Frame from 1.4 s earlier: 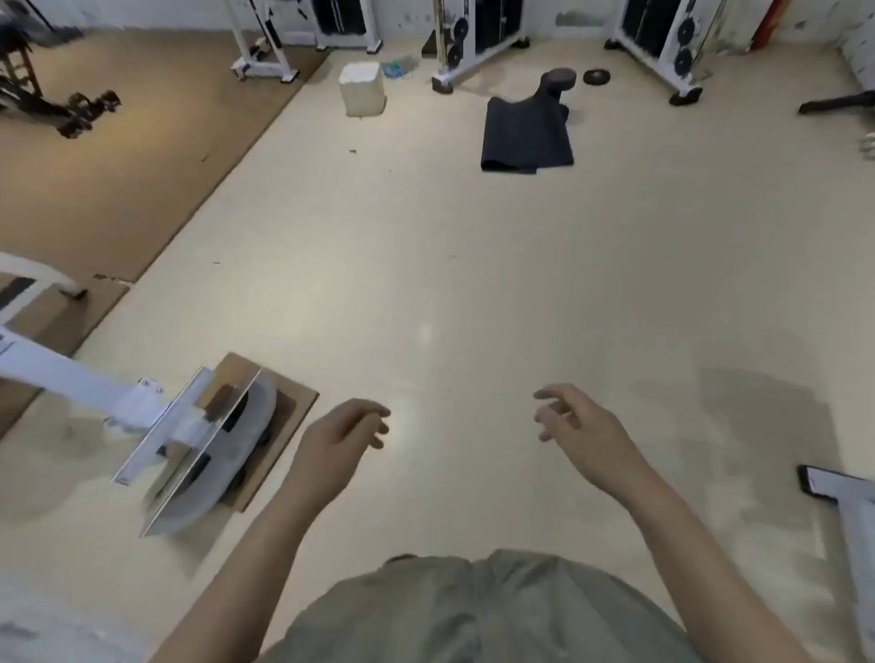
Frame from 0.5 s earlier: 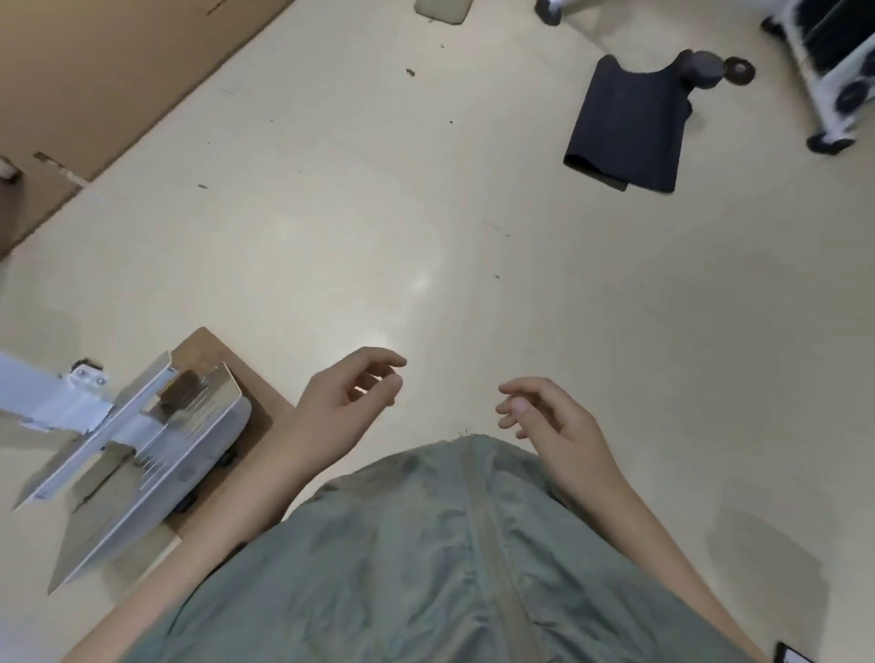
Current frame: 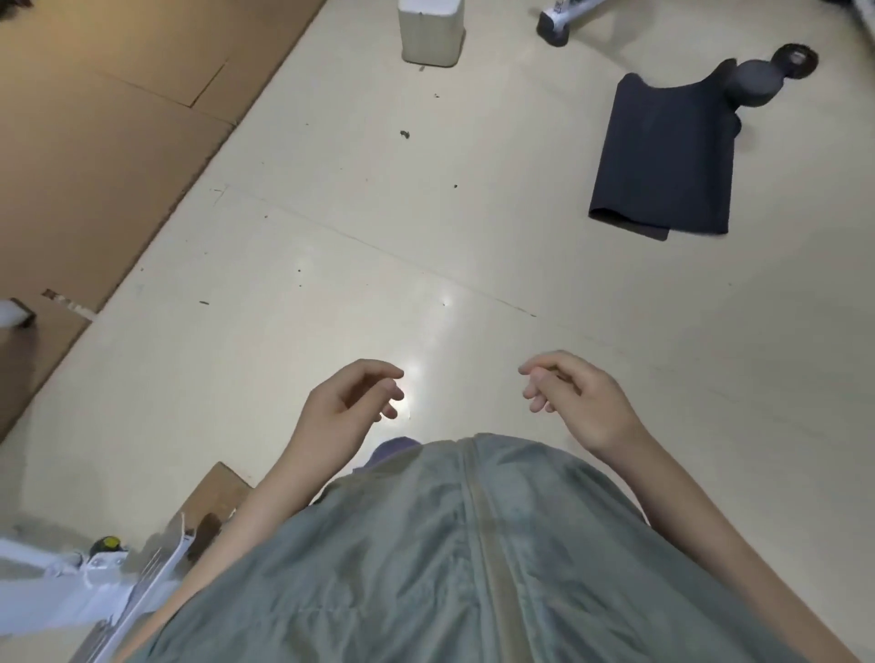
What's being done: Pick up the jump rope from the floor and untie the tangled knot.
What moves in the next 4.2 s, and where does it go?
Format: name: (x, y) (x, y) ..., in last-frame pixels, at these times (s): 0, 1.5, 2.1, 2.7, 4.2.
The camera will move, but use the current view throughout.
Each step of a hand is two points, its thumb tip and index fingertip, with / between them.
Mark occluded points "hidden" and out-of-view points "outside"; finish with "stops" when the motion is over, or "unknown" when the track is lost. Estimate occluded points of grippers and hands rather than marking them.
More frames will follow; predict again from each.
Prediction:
left hand: (388, 386)/(404, 381) outside outside outside outside
right hand: (536, 376)/(520, 379) outside outside outside outside

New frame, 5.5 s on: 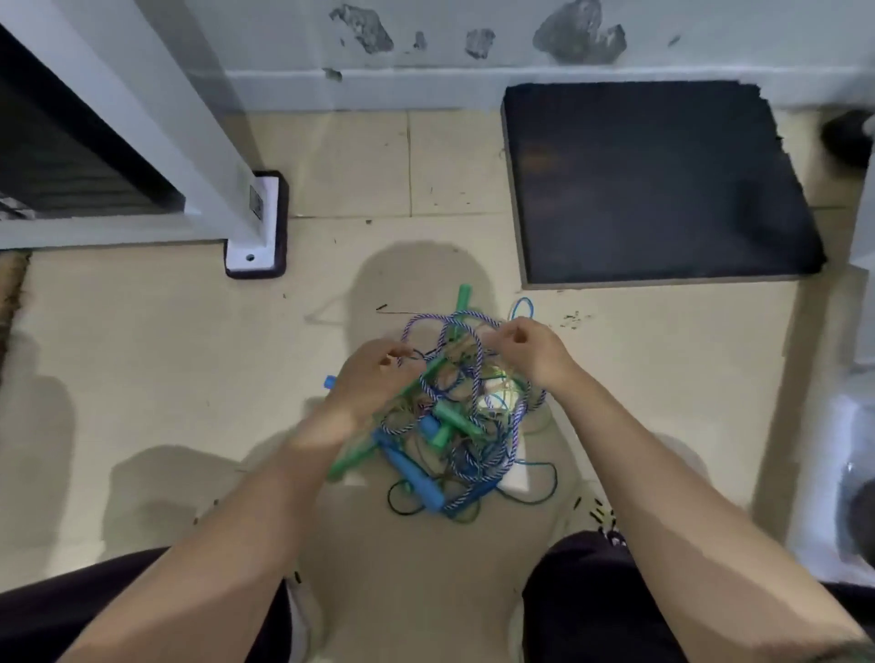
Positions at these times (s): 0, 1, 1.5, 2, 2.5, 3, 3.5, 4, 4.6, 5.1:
purple-and-white striped jump rope with blue handles: (465, 390) (450, 329) hidden hidden (471, 202) (461, 201) (434, 212) (440, 173) (384, 249) (416, 224)
tangled bundle of green and blue jump ropes: (444, 417) (467, 566) hidden hidden outside outside outside (406, 602) (302, 593) outside
left hand: (425, 361)/(419, 356) (503, 276)/(501, 240) unknown
right hand: (482, 334)/(496, 347) (478, 168)/(463, 182) unknown

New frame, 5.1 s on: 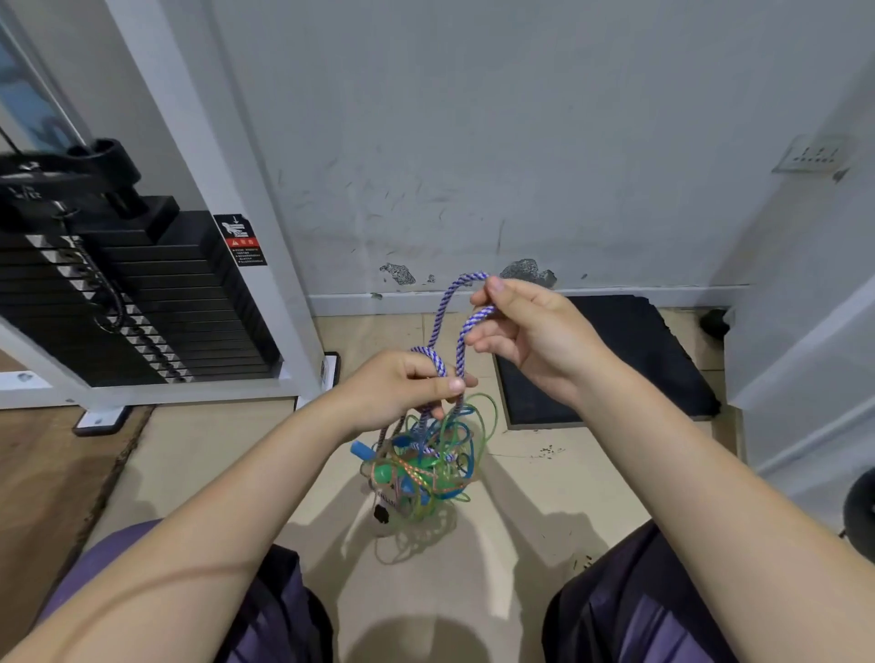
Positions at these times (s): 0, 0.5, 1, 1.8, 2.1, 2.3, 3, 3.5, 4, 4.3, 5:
purple-and-white striped jump rope with blue handles: (444, 369) (429, 388) (449, 385) (440, 393) (429, 389) (416, 395) (433, 396) (440, 375) (450, 378) (435, 400) (446, 407)
tangled bundle of green and blue jump ropes: (427, 458) (444, 473) (424, 465) (430, 450) (425, 462) (432, 456) (441, 437) (455, 432) (448, 456) (450, 452) (438, 452)
left hand: (460, 386)/(449, 405) (437, 329)/(446, 342) (456, 395)/(458, 400) (444, 359)/(455, 367) (443, 366)/(439, 379) (430, 323)/(439, 337) (464, 389)/(451, 373) (469, 386)/(467, 356) (465, 388)/(459, 399) (471, 384)/(442, 398) (455, 389)/(437, 391)
right hand: (486, 284)/(474, 302) (442, 406)/(444, 403) (478, 289)/(470, 301) (459, 330)/(456, 340) (453, 328)/(447, 307) (450, 399)/(446, 384) (458, 330)/(452, 336) (481, 299)/(476, 308) (480, 302)/(475, 309) (454, 340)/(464, 330) (455, 393)/(467, 377)

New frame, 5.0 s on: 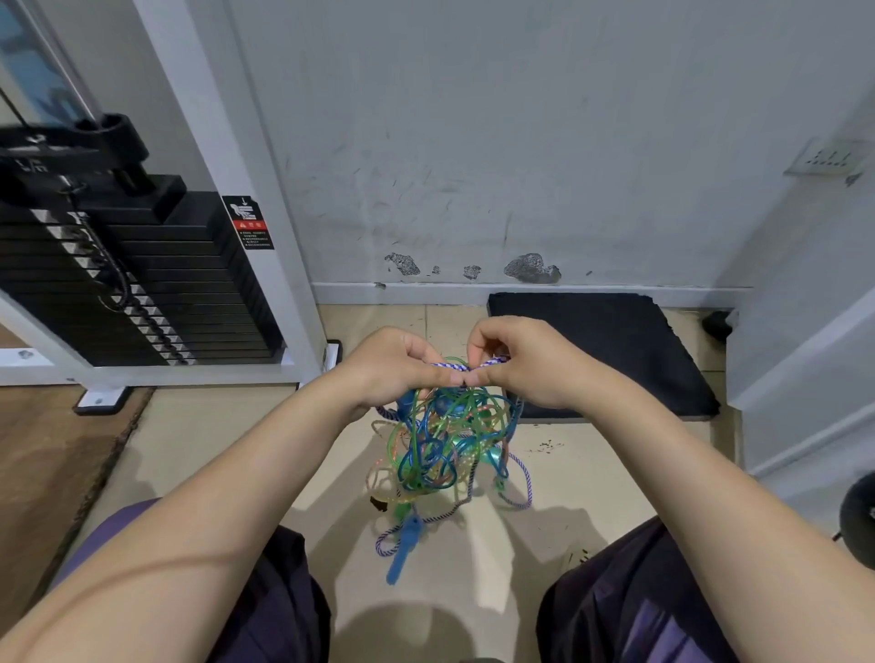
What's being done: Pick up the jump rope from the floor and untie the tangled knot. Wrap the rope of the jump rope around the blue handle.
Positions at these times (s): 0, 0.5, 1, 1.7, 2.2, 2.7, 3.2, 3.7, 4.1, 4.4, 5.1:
purple-and-white striped jump rope with blue handles: (454, 396) (451, 398) (448, 384) (448, 391) (449, 379) (462, 372) (472, 370) (469, 361) (529, 381) (522, 402) (464, 348)
tangled bundle of green and blue jump ropes: (444, 440) (445, 419) (443, 419) (446, 399) (448, 403) (445, 411) (450, 404) (436, 406) (382, 417) (392, 521) (392, 521)
left hand: (463, 378)/(445, 380) (449, 338)/(430, 352) (459, 358)/(434, 356) (446, 338)/(457, 350) (450, 338)/(444, 359) (455, 375)/(453, 361) (460, 370)/(450, 359) (440, 345)/(432, 351) (401, 385)/(365, 383) (424, 346)/(441, 327) (474, 338)/(464, 349)
right hand: (463, 382)/(475, 367) (461, 363)/(473, 367) (470, 335)/(472, 347) (480, 322)/(484, 342) (484, 317)/(487, 336) (500, 313)/(495, 323) (460, 369)/(482, 344) (460, 355)/(468, 343) (536, 283)/(534, 295) (496, 328)/(495, 333) (475, 332)/(473, 358)

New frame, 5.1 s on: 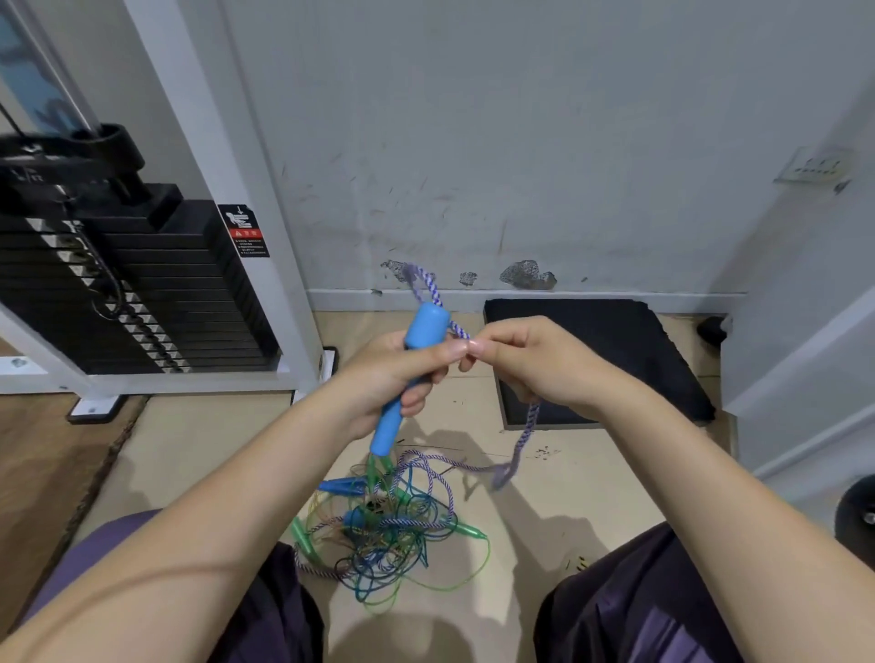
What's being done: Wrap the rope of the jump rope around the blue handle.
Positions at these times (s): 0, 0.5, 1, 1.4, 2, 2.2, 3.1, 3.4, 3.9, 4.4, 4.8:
purple-and-white striped jump rope with blue handles: (458, 355) (445, 343) (440, 375) (437, 387) (434, 393) (428, 373) (451, 380) (434, 350) (425, 352) (408, 336) (430, 364)
left hand: (468, 346)/(458, 356) (392, 299)/(381, 308) (458, 379)/(450, 380) (457, 374)/(449, 385) (460, 375)/(446, 383) (424, 347)/(418, 352) (462, 362)/(453, 369) (434, 345)/(427, 345) (425, 339)/(415, 340) (393, 312)/(383, 319) (434, 349)/(423, 356)
right hand: (468, 339)/(467, 366) (487, 382)/(494, 399) (501, 317)/(520, 344) (450, 391)/(457, 366) (442, 387)/(463, 376) (497, 317)/(493, 323) (459, 375)/(463, 350) (498, 320)/(512, 314) (519, 302)/(526, 300) (510, 307)/(518, 301) (457, 349)/(477, 340)

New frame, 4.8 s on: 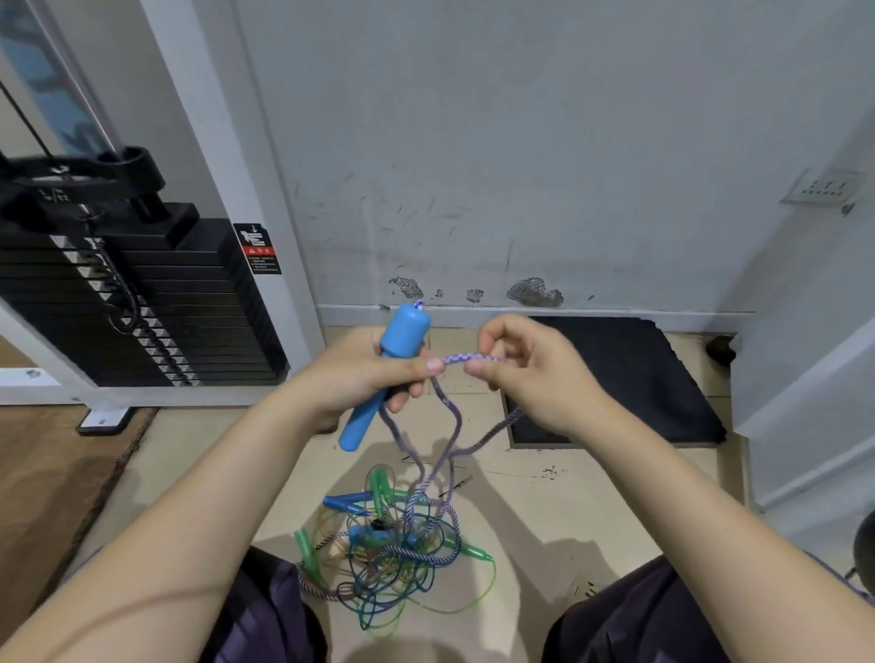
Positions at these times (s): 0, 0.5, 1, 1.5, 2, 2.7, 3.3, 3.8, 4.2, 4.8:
purple-and-white striped jump rope with blue handles: (437, 383) (442, 398) (430, 398) (426, 392) (424, 390) (433, 396) (441, 400) (435, 412) (419, 379) (434, 383)
left hand: (442, 368)/(431, 374) (457, 390)/(430, 397) (454, 382)/(439, 391) (446, 366)/(428, 378) (443, 370)/(430, 387) (456, 382)/(434, 392) (442, 381)/(425, 394) (459, 381)/(439, 397) (403, 365)/(397, 377) (416, 376)/(408, 388)
right hand: (465, 368)/(485, 359) (450, 393)/(444, 335) (454, 384)/(468, 375) (444, 397)/(455, 369) (457, 376)/(465, 362) (461, 364)/(470, 367) (451, 376)/(456, 380) (438, 401)/(457, 393) (506, 323)/(523, 325) (504, 328)/(518, 332)

